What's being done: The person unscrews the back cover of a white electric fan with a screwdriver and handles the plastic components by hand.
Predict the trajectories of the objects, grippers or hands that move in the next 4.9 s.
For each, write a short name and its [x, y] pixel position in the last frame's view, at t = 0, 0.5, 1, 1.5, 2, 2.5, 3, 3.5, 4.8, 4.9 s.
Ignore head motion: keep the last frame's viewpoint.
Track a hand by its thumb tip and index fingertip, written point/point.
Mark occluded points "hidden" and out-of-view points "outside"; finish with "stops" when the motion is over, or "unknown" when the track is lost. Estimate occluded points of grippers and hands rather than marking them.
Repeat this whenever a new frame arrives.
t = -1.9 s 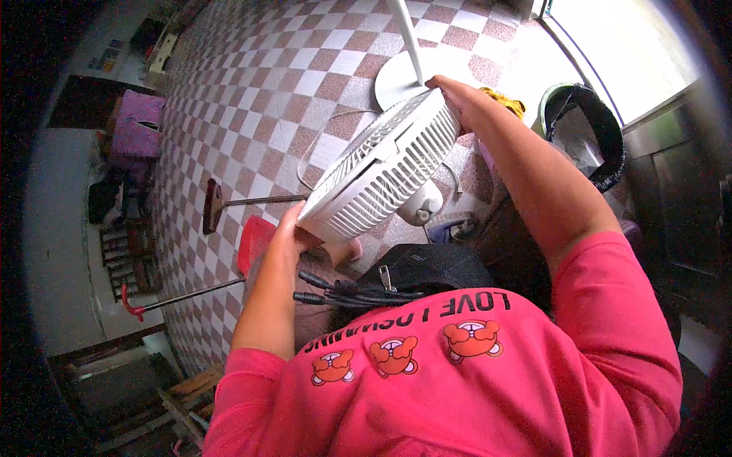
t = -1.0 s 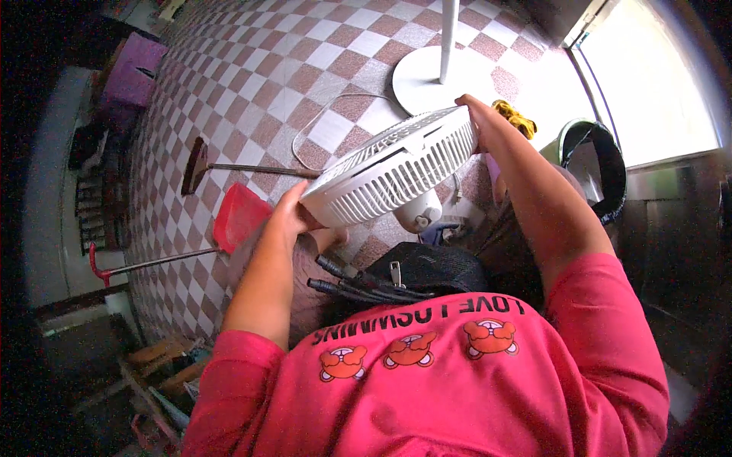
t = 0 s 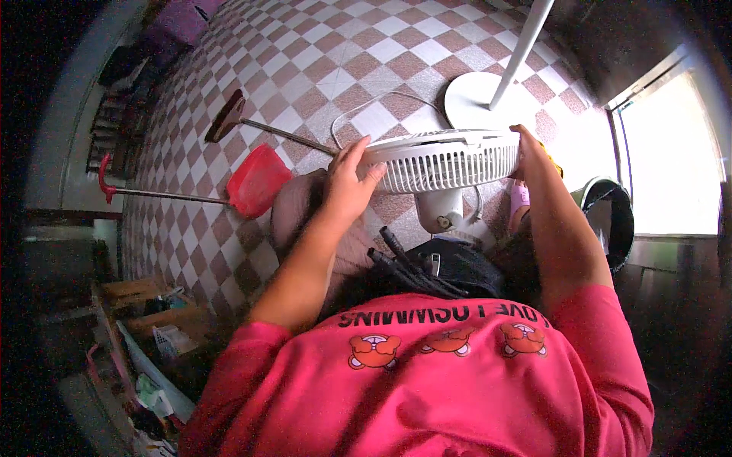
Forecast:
left hand: [383, 168]/[366, 139] [380, 155]/[378, 146] [387, 153]/[388, 142] [390, 147]/[390, 138] [395, 145]/[394, 136] [410, 158]/[372, 139] [425, 144]/[440, 153] [423, 155]/[439, 164] [425, 155]/[442, 158] [431, 154]/[447, 159]
right hand: [509, 123]/[497, 136] [512, 128]/[500, 138] [515, 134]/[508, 140] [526, 131]/[521, 137] [450, 187]/[461, 122] [467, 182]/[485, 124] [478, 194]/[498, 146] [460, 153]/[460, 143] [471, 146]/[465, 140] [471, 150]/[460, 140]

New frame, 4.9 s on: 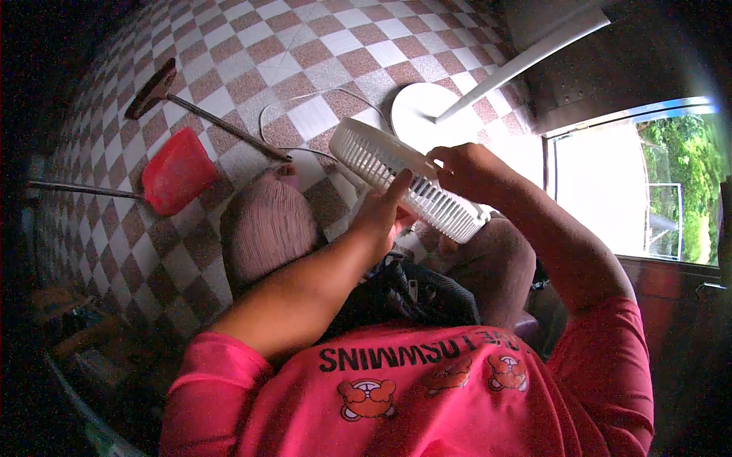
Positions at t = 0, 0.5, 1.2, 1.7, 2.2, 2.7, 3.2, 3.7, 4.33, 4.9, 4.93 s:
white electric fan head: [412, 178] [381, 182] [383, 184] [385, 183] [383, 182] [380, 180] [378, 178] [380, 179] [389, 181] [400, 179] [401, 179]
left hand: [406, 173]/[413, 177] [394, 190]/[385, 198] [378, 190]/[368, 190] [385, 188]/[372, 195] [390, 190]/[378, 193] [390, 194]/[379, 194] [394, 196]/[381, 190] [400, 197]/[388, 190] [394, 162]/[393, 144] [403, 157]/[395, 144] [402, 157]/[395, 144]
right hand: [443, 174]/[431, 160] [416, 213]/[408, 199] [413, 205]/[404, 188] [410, 201]/[413, 188] [417, 204]/[415, 187] [413, 193]/[416, 182] [415, 189]/[417, 183] [417, 187]/[422, 183] [420, 184]/[420, 179] [425, 170]/[428, 166] [425, 169]/[428, 165]

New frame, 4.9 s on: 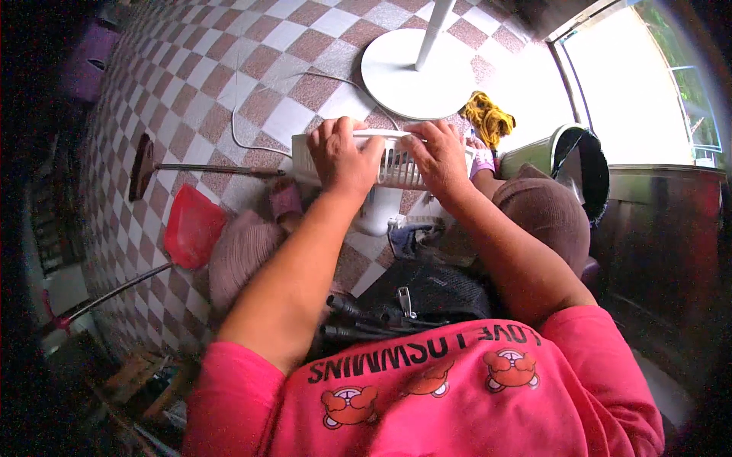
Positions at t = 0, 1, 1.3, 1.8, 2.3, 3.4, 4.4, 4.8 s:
white electric fan head: [383, 162] [387, 155] [388, 155] [387, 154] [389, 157] [383, 184] [372, 127] [352, 78]
left hand: [374, 138]/[360, 127] [373, 145]/[370, 130] [371, 146]/[370, 132] [367, 142]/[369, 120] [368, 149]/[369, 127] [307, 177]/[322, 188] [291, 138]/[267, 105] [222, 179]/[157, 104]
right hand: [406, 140]/[410, 133] [401, 131]/[406, 127] [398, 133]/[402, 130] [393, 135]/[403, 128] [413, 170]/[441, 125] [462, 179]/[453, 177] [473, 160]/[454, 139] [466, 133]/[445, 113]

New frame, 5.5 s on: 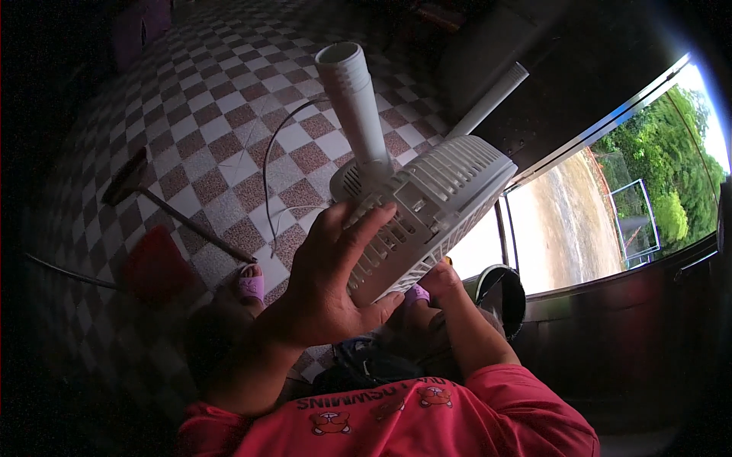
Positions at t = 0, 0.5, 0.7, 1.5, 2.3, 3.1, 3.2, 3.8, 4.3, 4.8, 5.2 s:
white electric fan head: [421, 217] [402, 225] [384, 223] [377, 215] [378, 217] [378, 223] [379, 225] [370, 230] [377, 233] [366, 246] [392, 261]
left hand: [391, 290]/[393, 203] [381, 248]/[357, 189] [327, 189]/[322, 178] [267, 164]/[275, 171] [263, 156]/[278, 168] [260, 160]/[273, 165] [262, 156]/[275, 159] [253, 155]/[266, 169] [268, 167]/[284, 177] [264, 215]/[280, 225] [343, 313]/[332, 278]
right hand: [428, 264]/[422, 239] [432, 262]/[423, 242] [447, 257]/[430, 243] [472, 234]/[448, 223] [477, 234]/[455, 227] [480, 232]/[459, 223] [480, 233]/[460, 224] [475, 234]/[458, 227] [471, 227]/[452, 222] [450, 213]/[438, 213] [451, 208]/[436, 218]

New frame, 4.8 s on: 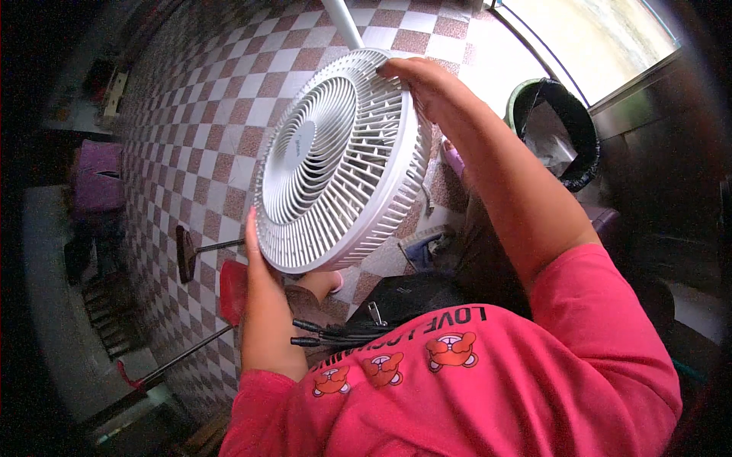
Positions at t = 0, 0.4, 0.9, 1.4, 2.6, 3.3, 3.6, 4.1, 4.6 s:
white electric fan head: [341, 162] [360, 165] [380, 173] [383, 167] [354, 159] [355, 183] [357, 191] [342, 185] [341, 184]
left hand: [253, 205]/[277, 196] [345, 249]/[330, 215] [333, 223]/[351, 216] [355, 211]/[374, 202] [309, 198]/[317, 180] [327, 203]/[338, 192] [322, 202]/[332, 192] [280, 216]/[278, 215] [334, 210]/[330, 200]
right hand: [379, 68]/[375, 77] [375, 63]/[380, 82] [374, 102]/[376, 85] [366, 118]/[359, 83] [408, 156]/[385, 88] [408, 184]/[375, 137] [416, 191]/[381, 148] [406, 188]/[377, 148] [407, 183]/[372, 145]

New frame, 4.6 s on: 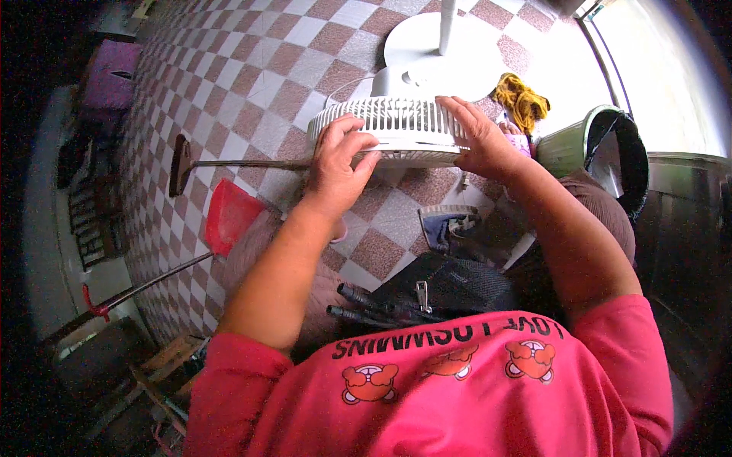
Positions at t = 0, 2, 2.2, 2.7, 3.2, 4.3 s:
right hand: [459, 153]/[439, 99] [459, 148]/[441, 95] [458, 149]/[439, 94] [454, 148]/[441, 94] [458, 147]/[440, 93] [431, 154]/[436, 90]

